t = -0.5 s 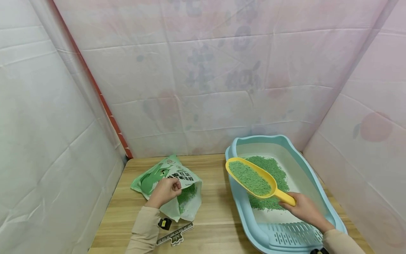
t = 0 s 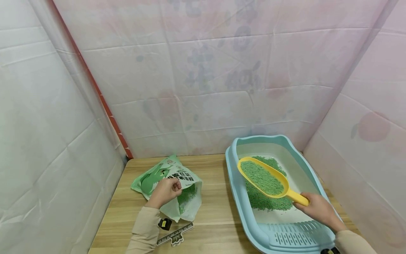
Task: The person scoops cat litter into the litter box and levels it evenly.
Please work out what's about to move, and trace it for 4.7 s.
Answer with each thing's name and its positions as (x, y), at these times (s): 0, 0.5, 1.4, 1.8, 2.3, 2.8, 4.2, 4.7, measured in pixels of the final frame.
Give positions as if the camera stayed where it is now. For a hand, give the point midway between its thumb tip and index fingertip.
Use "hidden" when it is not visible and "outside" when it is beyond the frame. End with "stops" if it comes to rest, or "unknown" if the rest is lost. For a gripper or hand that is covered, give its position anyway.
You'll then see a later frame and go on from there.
yellow plastic scoop: (268, 180) (276, 185) (280, 207) (281, 208) (282, 203) (282, 196) (298, 195) (289, 197)
right hand: (306, 209) (315, 210) (326, 220) (324, 217) (320, 209) (326, 208) (348, 206) (331, 204)

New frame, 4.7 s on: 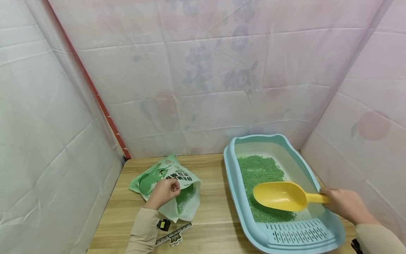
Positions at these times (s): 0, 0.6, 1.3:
yellow plastic scoop: (287, 196) (279, 191) (279, 202)
right hand: (328, 202) (327, 200) (315, 201)

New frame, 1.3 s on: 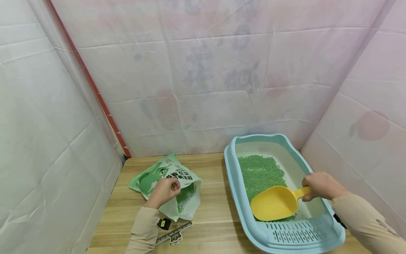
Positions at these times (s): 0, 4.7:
yellow plastic scoop: (279, 202) (282, 183)

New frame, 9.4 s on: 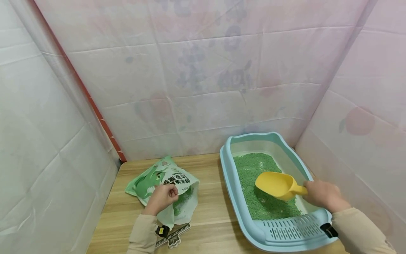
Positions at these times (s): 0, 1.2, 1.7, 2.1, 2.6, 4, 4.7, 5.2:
yellow plastic scoop: (279, 186) (258, 161) (245, 158) (237, 158) (222, 160) (211, 169) stops
left hand: (182, 199) (182, 203) (182, 202) (182, 203) (182, 203) (182, 203) (183, 204) (175, 212)
right hand: (316, 199) (289, 189) (273, 184) (263, 184) (245, 186) (224, 193) stops

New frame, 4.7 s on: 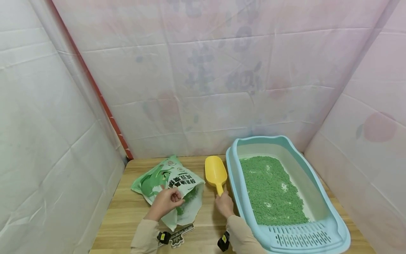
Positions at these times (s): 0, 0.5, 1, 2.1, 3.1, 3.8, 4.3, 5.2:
left hand: (187, 204) (179, 212) (176, 221) (177, 233) (172, 231) (153, 232) stops
right hand: (227, 195) (227, 196) (228, 194) (226, 197) (209, 188) (206, 196) (204, 196) (206, 192)

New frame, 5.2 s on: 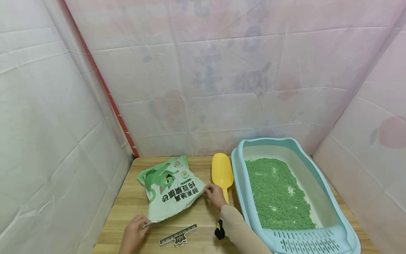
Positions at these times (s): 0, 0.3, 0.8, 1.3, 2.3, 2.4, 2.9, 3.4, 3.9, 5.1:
left hand: (154, 230) (155, 227) (153, 221) (152, 222) (155, 223) (156, 223) (159, 225) stops
right hand: (211, 192) (211, 191) (210, 191) (210, 189) (207, 195) (202, 197) (181, 212) (182, 211) (191, 203) (191, 232)

